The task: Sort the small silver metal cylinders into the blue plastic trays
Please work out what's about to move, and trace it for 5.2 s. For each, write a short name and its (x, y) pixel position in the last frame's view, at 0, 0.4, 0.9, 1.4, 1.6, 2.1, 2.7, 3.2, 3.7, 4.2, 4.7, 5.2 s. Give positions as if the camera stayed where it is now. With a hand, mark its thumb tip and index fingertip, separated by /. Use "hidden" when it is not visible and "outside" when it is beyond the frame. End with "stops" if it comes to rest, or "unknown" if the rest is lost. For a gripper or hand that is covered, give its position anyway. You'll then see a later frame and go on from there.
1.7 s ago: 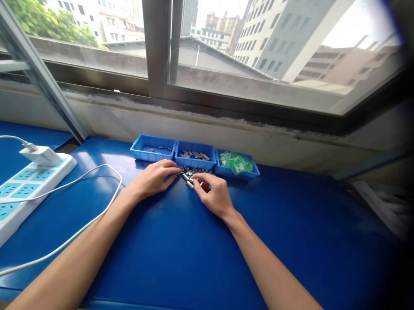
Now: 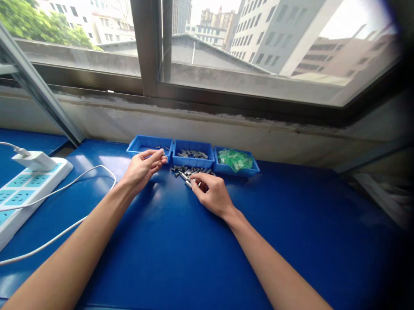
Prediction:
small silver metal cylinder: hidden hidden hidden hidden (176, 170) (175, 164) (153, 148) hidden hidden hidden hidden hidden
small silver metal cylinder: hidden hidden hidden hidden hidden hidden hidden hidden hidden (176, 170) (180, 165) (164, 151)
left hand: (165, 150)/(163, 154) (156, 146)/(158, 147) (173, 174)/(178, 170) (173, 171)/(176, 168) (176, 170)/(178, 168) (178, 162)/(175, 161) (154, 145)/(150, 144) (167, 158)/(169, 155) (177, 178)/(180, 179) (174, 172)/(181, 170) (180, 168)/(178, 164) (164, 149)/(161, 148)

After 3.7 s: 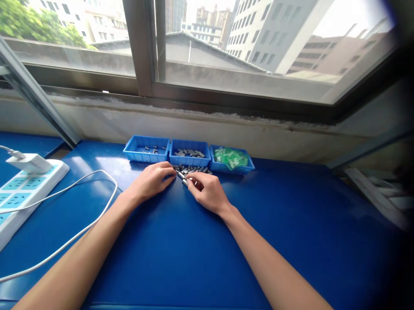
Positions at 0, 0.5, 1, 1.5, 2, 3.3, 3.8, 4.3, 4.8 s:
small silver metal cylinder: hidden (174, 169) (177, 164) (161, 151) hidden hidden hidden hidden hidden
small silver metal cylinder: hidden hidden hidden hidden hidden hidden (180, 171) (143, 145) hidden
left hand: (174, 177)/(178, 177) (172, 172)/(178, 169) (177, 167)/(175, 163) (161, 149)/(158, 147) (149, 144)/(147, 138) (172, 177)/(177, 178) (180, 171)/(181, 167) (146, 144)/(145, 142) (168, 168)/(175, 164)

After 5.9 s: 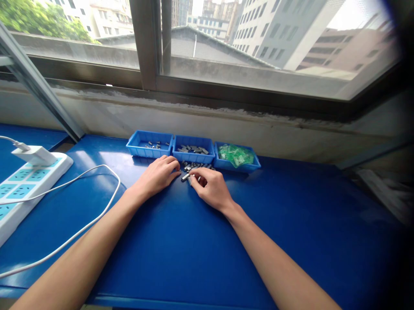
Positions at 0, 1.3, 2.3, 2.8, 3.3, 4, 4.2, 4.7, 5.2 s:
small silver metal cylinder: (180, 171) (152, 141) hidden hidden hidden hidden hidden hidden hidden
small silver metal cylinder: hidden (174, 167) (177, 166) (178, 165) (182, 167) (187, 167) (187, 168) (187, 173) hidden
left hand: (181, 172)/(179, 173) (155, 142)/(152, 138) (177, 173)/(183, 167) (179, 165)/(185, 161) (183, 164)/(183, 161) (188, 168)/(185, 161) (188, 168)/(186, 163) (189, 166)/(187, 166) (187, 181)/(186, 175)
right hand: (192, 178)/(189, 177) (192, 178)/(188, 177) (192, 178)/(189, 177) (192, 178)/(188, 177) (192, 179)/(189, 177) (193, 175)/(194, 164) (194, 174)/(192, 165) (189, 178)/(187, 172) (199, 152)/(202, 147)

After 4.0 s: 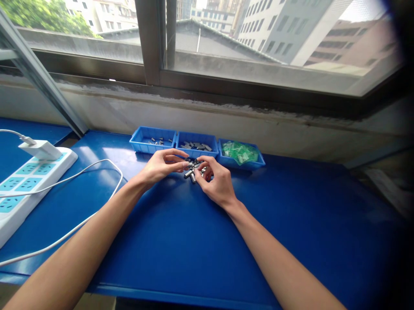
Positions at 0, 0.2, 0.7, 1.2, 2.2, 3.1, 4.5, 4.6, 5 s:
small silver metal cylinder: hidden hidden hidden (189, 173) (191, 161) (202, 146) hidden hidden hidden
left hand: (191, 165)/(189, 158) (191, 164)/(189, 160) (193, 163)/(190, 163) (190, 177)/(189, 172) (192, 156)/(191, 164) (191, 176)/(197, 174) (191, 158)/(184, 155) (191, 157)/(184, 155) (193, 161)/(184, 154)
right hand: (197, 171)/(197, 161) (197, 171)/(195, 162) (192, 175)/(190, 169) (203, 149)/(205, 144) (195, 163)/(194, 160) (205, 150)/(204, 147) (195, 162)/(192, 160) (193, 166)/(191, 160) (192, 164)/(191, 160)

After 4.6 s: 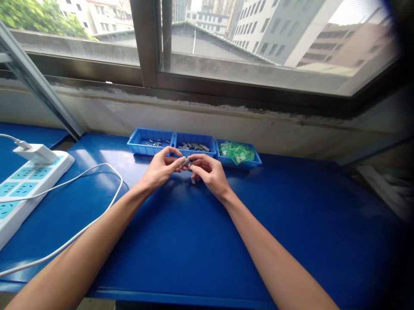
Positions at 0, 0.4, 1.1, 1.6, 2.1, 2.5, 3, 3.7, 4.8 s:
small silver metal cylinder: (186, 162) (189, 162) (205, 147) hidden hidden hidden hidden hidden hidden
small silver metal cylinder: (193, 180) (193, 180) (193, 180) (190, 177) (187, 168) (184, 162) (189, 161) hidden hidden
left hand: (189, 158)/(182, 156) (191, 161)/(182, 155) (191, 165)/(190, 166) (191, 180)/(192, 178) (188, 171)/(190, 170) (187, 158)/(184, 158) (190, 162)/(185, 158) (190, 178)/(199, 172) (188, 173)/(191, 171)
right hand: (191, 166)/(189, 160) (191, 165)/(189, 160) (207, 151)/(209, 146) (210, 154)/(207, 151) (207, 156)/(203, 153) (198, 162)/(195, 160) (190, 168)/(188, 161) (205, 154)/(204, 146) (205, 157)/(202, 157)

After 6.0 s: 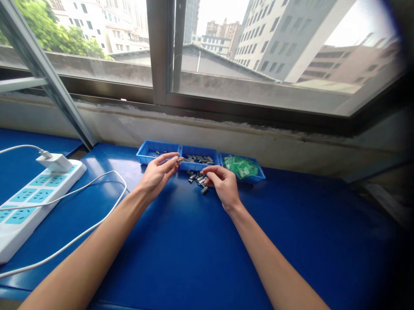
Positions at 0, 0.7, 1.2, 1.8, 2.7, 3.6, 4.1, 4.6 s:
small silver metal cylinder: hidden hidden (191, 177) (189, 167) (158, 153) hidden hidden hidden
left hand: (178, 158)/(178, 155) (189, 182)/(194, 180) (187, 182)/(190, 180) (188, 168)/(190, 164) (158, 154)/(159, 151) (192, 184)/(185, 186) (190, 182)/(193, 176) (192, 178)/(192, 171)

